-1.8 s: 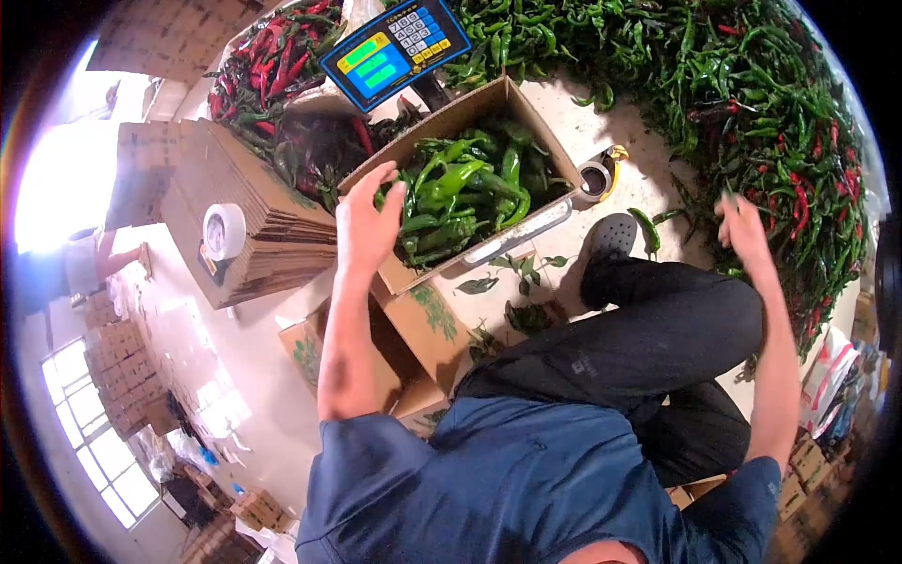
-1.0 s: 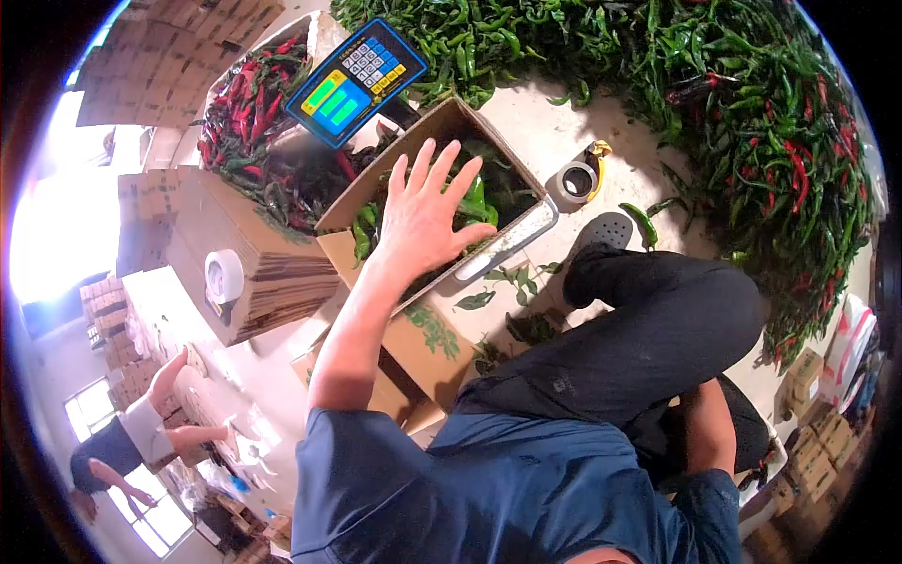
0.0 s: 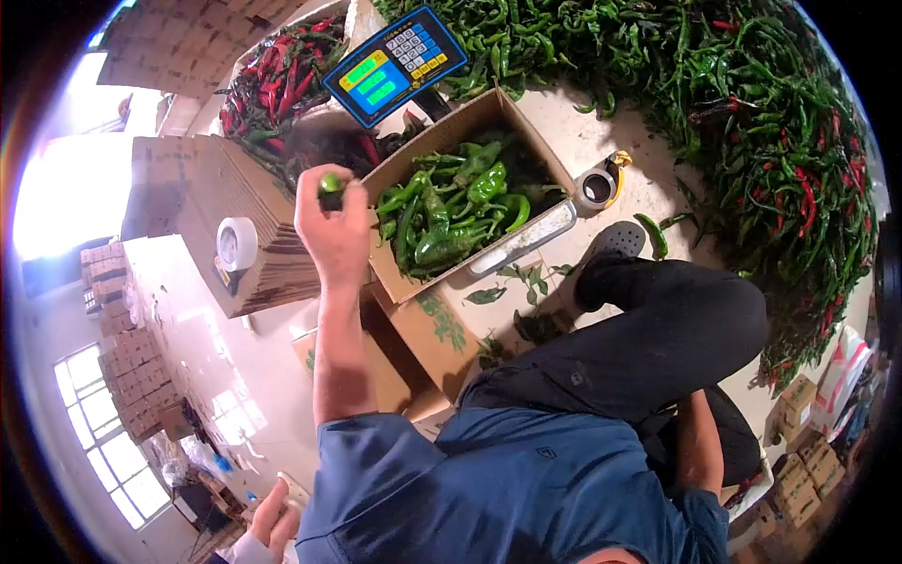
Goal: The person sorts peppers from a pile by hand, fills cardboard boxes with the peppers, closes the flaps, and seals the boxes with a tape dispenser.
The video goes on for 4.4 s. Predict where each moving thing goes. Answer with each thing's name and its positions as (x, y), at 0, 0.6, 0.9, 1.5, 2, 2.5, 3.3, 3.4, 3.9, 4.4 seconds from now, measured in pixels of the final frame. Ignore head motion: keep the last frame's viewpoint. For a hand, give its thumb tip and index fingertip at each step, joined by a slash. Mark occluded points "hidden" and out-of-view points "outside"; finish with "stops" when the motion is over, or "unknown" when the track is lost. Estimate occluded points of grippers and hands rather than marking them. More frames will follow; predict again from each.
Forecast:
slim light green pepper: (331, 186) (356, 204) (360, 206) (433, 244) (435, 241) (446, 260) (533, 369) (427, 350) hidden hidden
large dark green pepper: (445, 248) (445, 248) (445, 248) (445, 248) (432, 257) (486, 219) (546, 345) (423, 334) hidden hidden
left hand: (353, 186)/(343, 174) (381, 188)/(377, 182) (390, 198)/(383, 189) (420, 252)/(425, 225) (410, 249)/(416, 226) (495, 281)/(502, 243) (557, 388)/(565, 355) (473, 364)/(466, 314) (367, 288)/(351, 275) (374, 236)/(338, 216)
right hand: (699, 294)/(689, 305) (697, 297)/(687, 306) (695, 300)/(686, 309) (695, 305)/(686, 313) (695, 304)/(686, 311) (712, 309)/(703, 313) (544, 400)/(557, 325) (546, 404)/(556, 331) (644, 368)/(663, 320) (586, 223)/(575, 174)

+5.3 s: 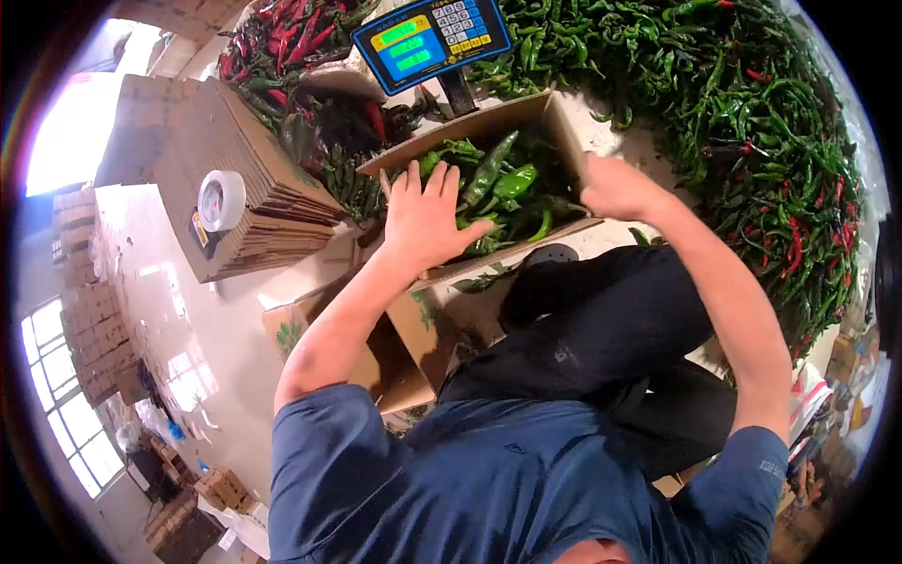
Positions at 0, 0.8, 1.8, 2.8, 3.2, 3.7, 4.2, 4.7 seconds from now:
left hand: (481, 219)/(451, 165) (426, 166)/(413, 150) (370, 136)/(373, 124) (436, 227)/(430, 171) (515, 226)/(506, 154) (513, 197)/(520, 156) (504, 197)/(514, 159) (502, 234)/(508, 182)
right hand: (591, 190)/(594, 175) (586, 185)/(596, 174) (588, 186)/(600, 180) (588, 188)/(591, 149) (561, 204)/(561, 147) (539, 229)/(564, 150) (546, 234)/(537, 214) (520, 185)/(520, 179)

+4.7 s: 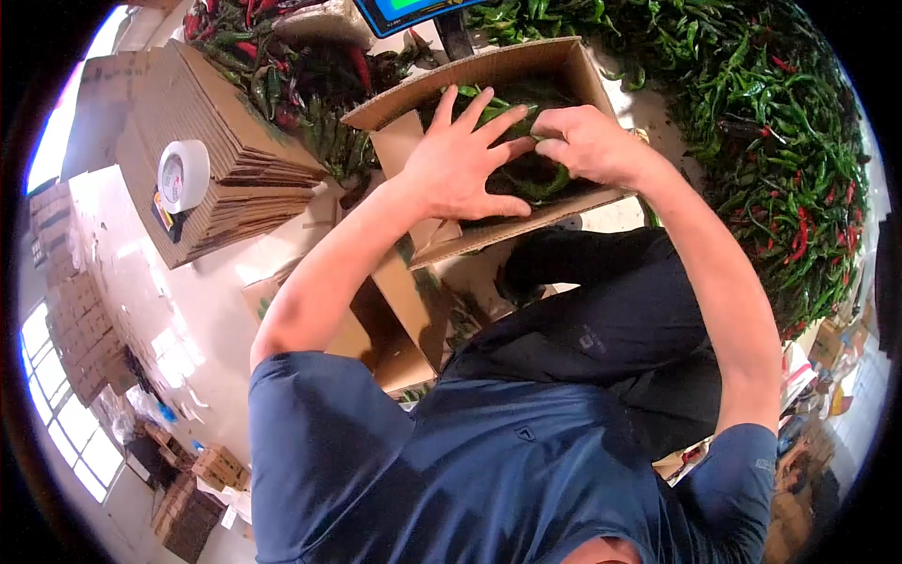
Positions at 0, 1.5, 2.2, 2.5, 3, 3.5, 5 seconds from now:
left hand: (519, 203)/(527, 142) (532, 185)/(522, 118) (534, 176)/(523, 101) (533, 184)/(529, 122) (533, 186)/(532, 119) (516, 193)/(531, 157) (452, 174)/(418, 140)
right hand: (543, 147)/(541, 139) (562, 161)/(563, 146) (562, 146)/(534, 80) (571, 143)/(534, 88) (545, 52)/outside (553, 128)/(504, 119) (524, 125)/(534, 86)

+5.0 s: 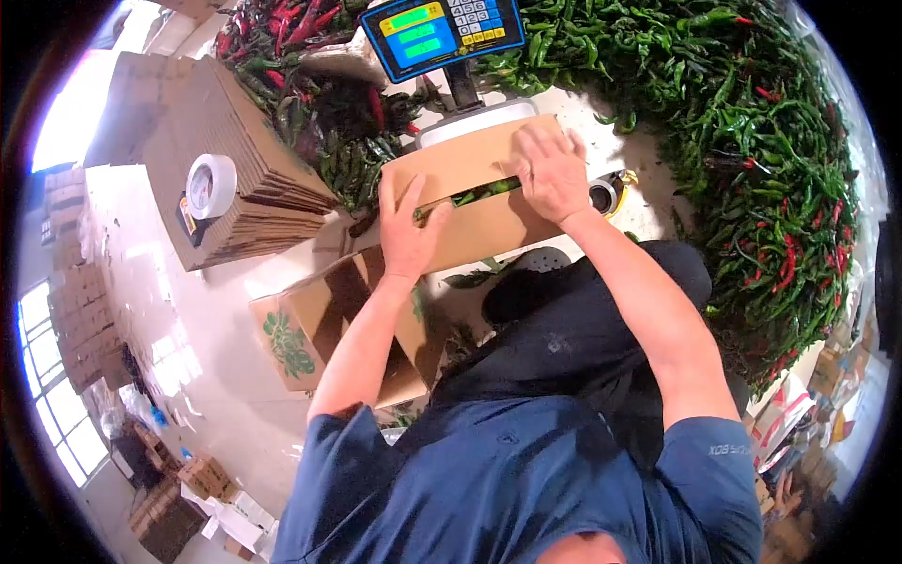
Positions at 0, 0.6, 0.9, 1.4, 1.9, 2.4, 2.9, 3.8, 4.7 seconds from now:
cardboard box of green peppers: (486, 195) (504, 175) (493, 174) (490, 162) (483, 166) (483, 170) (483, 167) (499, 182) (480, 179)
left hand: (450, 209)/(421, 177) (474, 180)/(444, 152) (518, 181)/(499, 124) (555, 161)/(533, 111) (543, 158)/(534, 115) (536, 151)/(537, 116) (513, 124)/(483, 121) (527, 119)/(494, 118) (539, 122)/(517, 115)
right hand: (513, 167)/(524, 133) (553, 126)/(575, 107) (563, 119)/(580, 97) (568, 121)/(577, 99) (547, 108)/(576, 85) (548, 117)/(565, 99) (545, 116)/(563, 96) (551, 133)/(560, 95) (599, 205)/(614, 205)

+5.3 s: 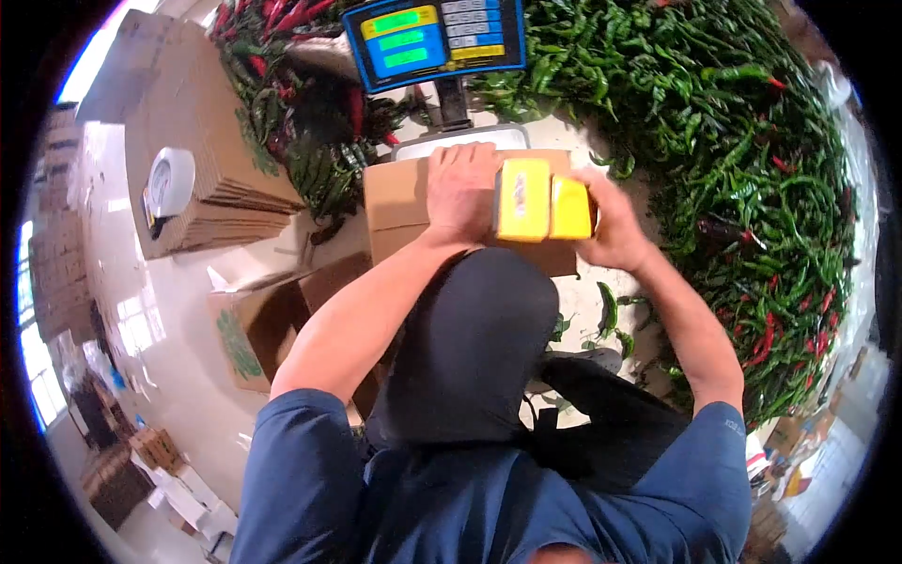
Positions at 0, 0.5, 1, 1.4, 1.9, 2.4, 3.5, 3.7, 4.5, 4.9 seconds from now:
cardboard box of green peppers: (472, 214) (485, 197) (487, 192) (487, 192) (487, 192) (487, 192) (454, 207) (468, 204) (460, 211) (477, 204)
yellow tape dispenser: (543, 203) (521, 213) (516, 205) (524, 203) (470, 208) (457, 209) (464, 214) (458, 214) (520, 207) (516, 205)
left hand: (502, 164)/(495, 155) (492, 180)/(486, 168) (424, 204)/(443, 206) (386, 214)/(386, 213) (314, 223)/(326, 224) (351, 218)/(361, 222) (324, 213)/(344, 168) (387, 261)/(380, 169) (399, 248)/(399, 186) (461, 220)/(473, 163)
right hand: (559, 231)/(566, 187) (543, 241)/(536, 193) (542, 240)/(538, 186) (542, 239)/(541, 182) (509, 226)/(503, 181) (509, 226)/(476, 168) (502, 240)/(489, 179) (497, 238)/(483, 179) (575, 211)/(559, 174) (574, 215)/(557, 179)

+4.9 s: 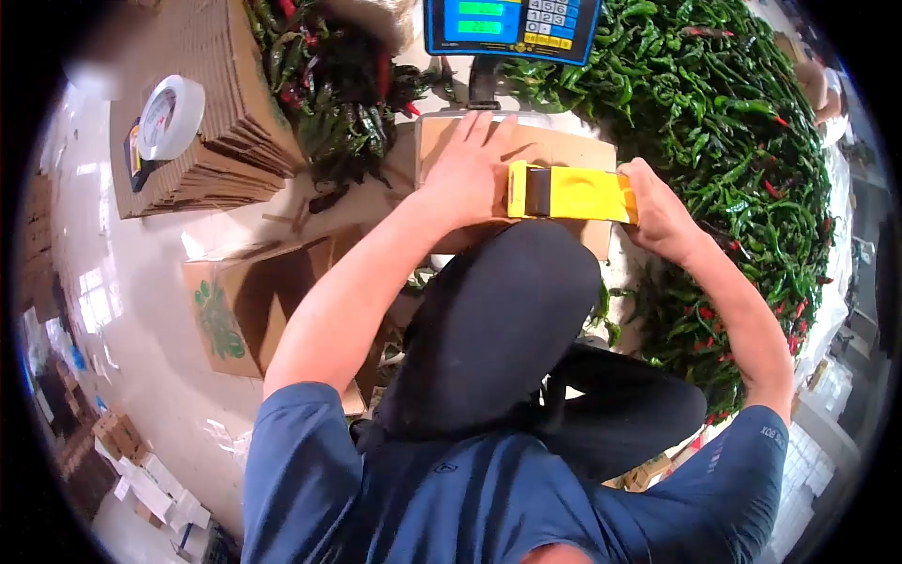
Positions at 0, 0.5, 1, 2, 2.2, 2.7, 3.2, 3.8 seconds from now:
cardboard box of green peppers: (514, 186) (513, 190) (514, 188) (525, 196) (545, 200) (580, 210) (555, 211) (492, 189)
yellow tape dispenser: (571, 193) (638, 203) (642, 209) (610, 210) (608, 209) (607, 199) (654, 198) (584, 192)
left hand: (517, 200)/(539, 146) (540, 218)/(548, 148) (588, 230)/(605, 163) (623, 234)/(623, 177) (616, 232)/(627, 184) (620, 206)/(636, 173) (558, 169)/(563, 130) (448, 129)/(426, 110)
right hand: (625, 211)/(619, 177) (689, 225)/(680, 192) (688, 234)/(684, 195) (609, 226)/(620, 197) (611, 218)/(615, 192) (593, 213)/(593, 201) (653, 215)/(653, 206) (583, 193)/(574, 184)

